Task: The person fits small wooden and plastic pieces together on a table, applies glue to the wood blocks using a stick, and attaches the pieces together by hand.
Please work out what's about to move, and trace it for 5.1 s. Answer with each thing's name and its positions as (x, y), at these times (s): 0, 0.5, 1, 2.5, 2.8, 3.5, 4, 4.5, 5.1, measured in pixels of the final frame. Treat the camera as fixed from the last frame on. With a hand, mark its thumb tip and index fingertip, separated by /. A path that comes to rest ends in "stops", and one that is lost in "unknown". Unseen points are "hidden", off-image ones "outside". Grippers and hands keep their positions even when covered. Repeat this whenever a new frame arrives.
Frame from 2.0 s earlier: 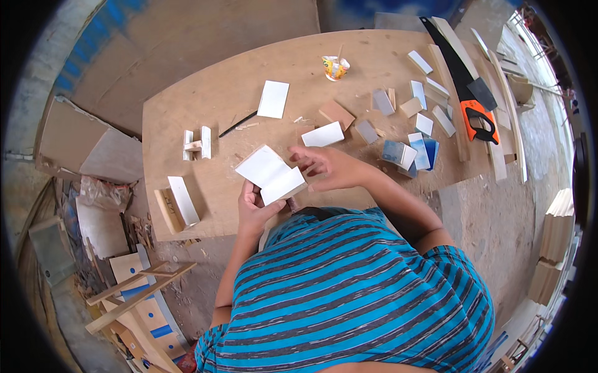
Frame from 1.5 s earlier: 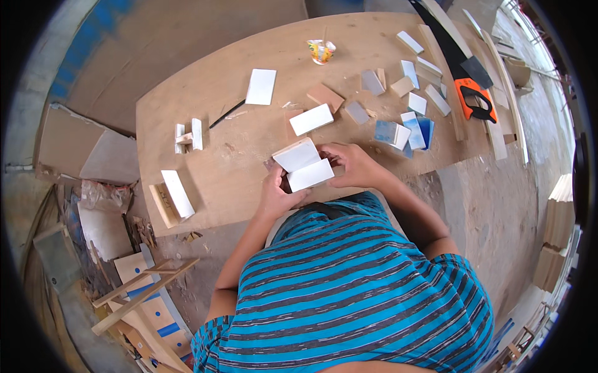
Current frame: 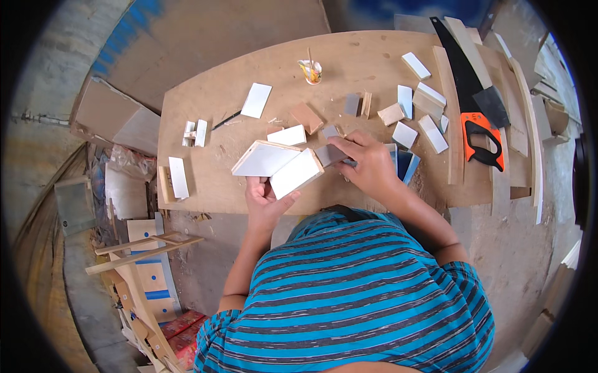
white L-shaped wooden assembly: (279, 166) (284, 172) (291, 173) (292, 155) (284, 157) (293, 152) (297, 150) (292, 151) (290, 156)
gray-faced wood block: (331, 155) (336, 163) (337, 167) (354, 98) (349, 99) stops
small wood block with white and tan faces: (391, 114) (391, 114) (391, 114) (391, 114) (391, 114) (389, 118) (371, 127) (347, 141) (331, 154)
left hand: (297, 192)/(268, 157) (298, 198)/(273, 160) (302, 198)/(283, 161) (304, 182)/(288, 152) (298, 182)/(281, 154) (305, 179)/(288, 148) (311, 180)/(293, 145) (308, 181)/(288, 147) (303, 185)/(283, 148)
right hand: (341, 166)/(334, 139) (339, 181)/(336, 150) (339, 183)/(338, 155) (359, 109)/(366, 97) (376, 100)/(377, 85) (399, 127)/(391, 111) (378, 135)/(372, 110) (356, 141)/(346, 131) (336, 168)/(322, 151)

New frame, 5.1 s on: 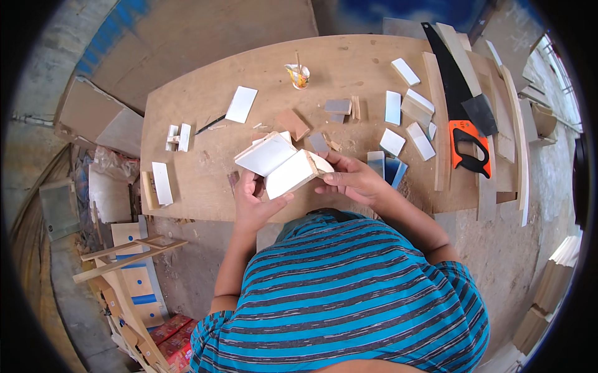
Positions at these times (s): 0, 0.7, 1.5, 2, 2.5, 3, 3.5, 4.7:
white L-shaped wooden assembly: (278, 164) (277, 158) (275, 184) (266, 175) (272, 173) (277, 166) (293, 163) (266, 159)
small wood block with white and tan faces: (320, 164) (321, 177) (312, 184) (308, 179) (350, 129) (382, 107) stops
left hand: (291, 195)/(270, 156) (288, 193)/(271, 155) (280, 210)/(268, 169) (280, 206)/(265, 166) (281, 205)/(273, 172) (280, 196)/(278, 168) (294, 193)/(295, 168) (268, 182)/(266, 163)
right hand: (324, 177)/(310, 159) (326, 160)/(312, 173) (319, 183)/(310, 172) (312, 187)/(306, 167) (353, 144)/(355, 123) (380, 120)/(387, 104) (316, 182)/(306, 162) (359, 189)/(352, 159)

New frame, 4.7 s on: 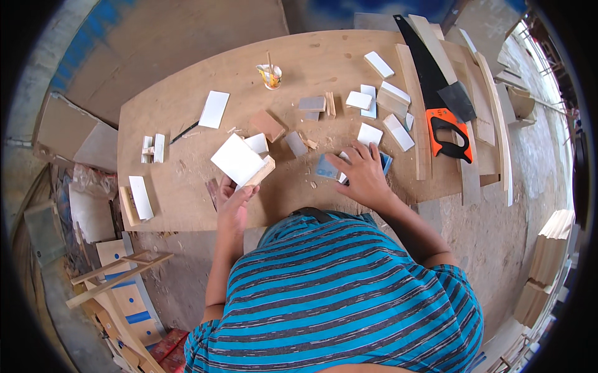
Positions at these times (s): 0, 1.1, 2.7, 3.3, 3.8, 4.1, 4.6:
white L-shaped wooden assembly: (243, 162) (251, 165) (260, 182) (271, 177) (271, 179) (269, 180) (236, 176)
wood block with blue and white faces: (328, 167) (308, 164) (302, 188) hidden hidden hidden (301, 187)
left hand: (246, 186)/(243, 167) (243, 186)/(253, 171) (272, 201)/(253, 181) (278, 215)/(251, 172) (279, 221)/(252, 169) (278, 222)/(252, 169) (244, 208)/(226, 170)
right hand: (340, 185)/(331, 156) (315, 147)/(302, 154) (313, 190)/(310, 170) (295, 204)/(288, 170) (295, 209)/(289, 168) (293, 211)/(285, 167) (319, 200)/(303, 172)

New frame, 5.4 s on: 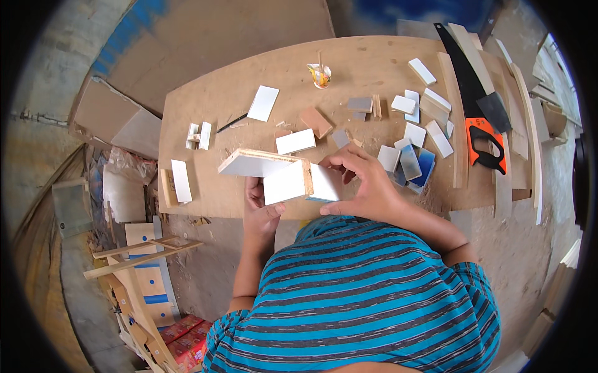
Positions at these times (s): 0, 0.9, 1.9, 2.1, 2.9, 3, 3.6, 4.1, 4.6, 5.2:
white L-shaped wooden assembly: (271, 173) (287, 167) (300, 175) (304, 174) (308, 174) (307, 173) (300, 163) (308, 173) (313, 164) (322, 159)
wood block with blue and white faces: (323, 183) (330, 169) (332, 175) (335, 174) (338, 178) (337, 178) (343, 192) stops
left hand: (284, 207)/(268, 158) (296, 193)/(278, 157) (307, 197)/(293, 167) (311, 196)/(297, 167) (317, 197)/(301, 167) (317, 196)/(301, 166) (299, 191)/(301, 171) (302, 193)/(304, 179) (309, 193)/(308, 170) (300, 182)/(310, 165)
right hand: (327, 210)/(325, 165) (327, 191)/(323, 151) (330, 193)/(326, 163) (332, 193)/(326, 160) (330, 195)/(326, 160) (330, 196)/(325, 160) (326, 188)/(328, 156) (340, 193)/(343, 158) (342, 185)/(331, 169) (349, 180)/(341, 164)

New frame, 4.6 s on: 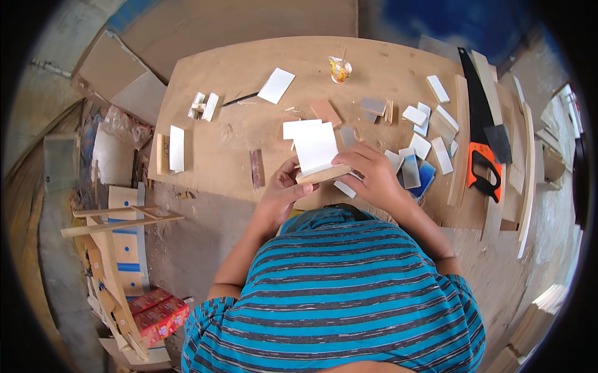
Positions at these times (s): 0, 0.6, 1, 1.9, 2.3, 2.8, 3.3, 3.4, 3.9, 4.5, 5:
white L-shaped wooden assembly: (319, 154) (329, 150) (327, 146) (320, 157) (317, 155) (314, 165) (312, 161) (313, 162) (323, 161) (322, 141) (313, 132)
left hand: (310, 181)/(311, 160) (304, 169)/(315, 154) (315, 173)/(314, 150) (310, 179)/(311, 161) (316, 179)/(309, 158) (305, 199)/(300, 157) (294, 195)/(296, 153) (296, 197)/(297, 154) (309, 199)/(306, 152) (306, 163)/(313, 144) (297, 147)/(307, 141)
right hand: (344, 180)/(336, 161) (351, 176)/(347, 158) (351, 177)/(346, 160) (340, 179)/(333, 165) (338, 182)/(329, 168) (343, 185)/(333, 172) (346, 186)/(338, 150) (347, 187)/(337, 157) (354, 180)/(344, 161) (348, 156)/(341, 143) (335, 161)/(335, 123)

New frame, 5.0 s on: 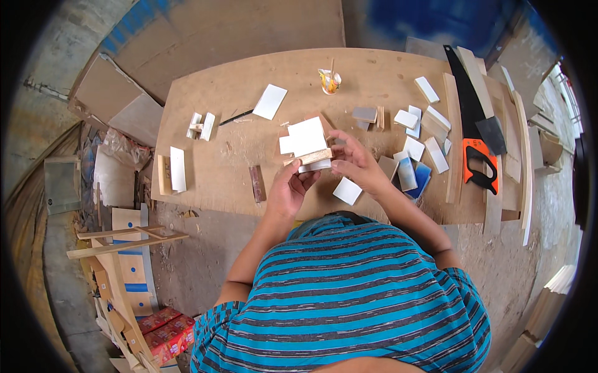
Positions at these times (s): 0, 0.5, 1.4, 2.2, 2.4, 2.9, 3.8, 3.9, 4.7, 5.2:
white L-shaped wooden assembly: (308, 145) (309, 143) (286, 150) (292, 141) (289, 139) (294, 135) (287, 150) (286, 152) (307, 155) (311, 154)
wood block with blue and white faces: (348, 190) (348, 190) (341, 190) (338, 159) (338, 154) (340, 152) (330, 168) (328, 170) (345, 179) (345, 179)
left hand: (294, 160)/(303, 154) (300, 165)/(301, 153) (270, 163)/(285, 155) (291, 163)/(294, 149) (292, 161)/(291, 145) (297, 160)/(294, 144) (298, 187)/(294, 140) (299, 190)/(296, 141) (312, 186)/(302, 155) (321, 190)/(308, 156)
right hand: (332, 171)/(329, 135) (333, 167)/(327, 150) (343, 205)/(343, 176) (335, 165)/(342, 142) (335, 161)/(343, 147) (335, 156)/(346, 148) (331, 172)/(342, 169) (331, 176)/(341, 172) (340, 176)/(340, 156) (344, 175)/(331, 163)

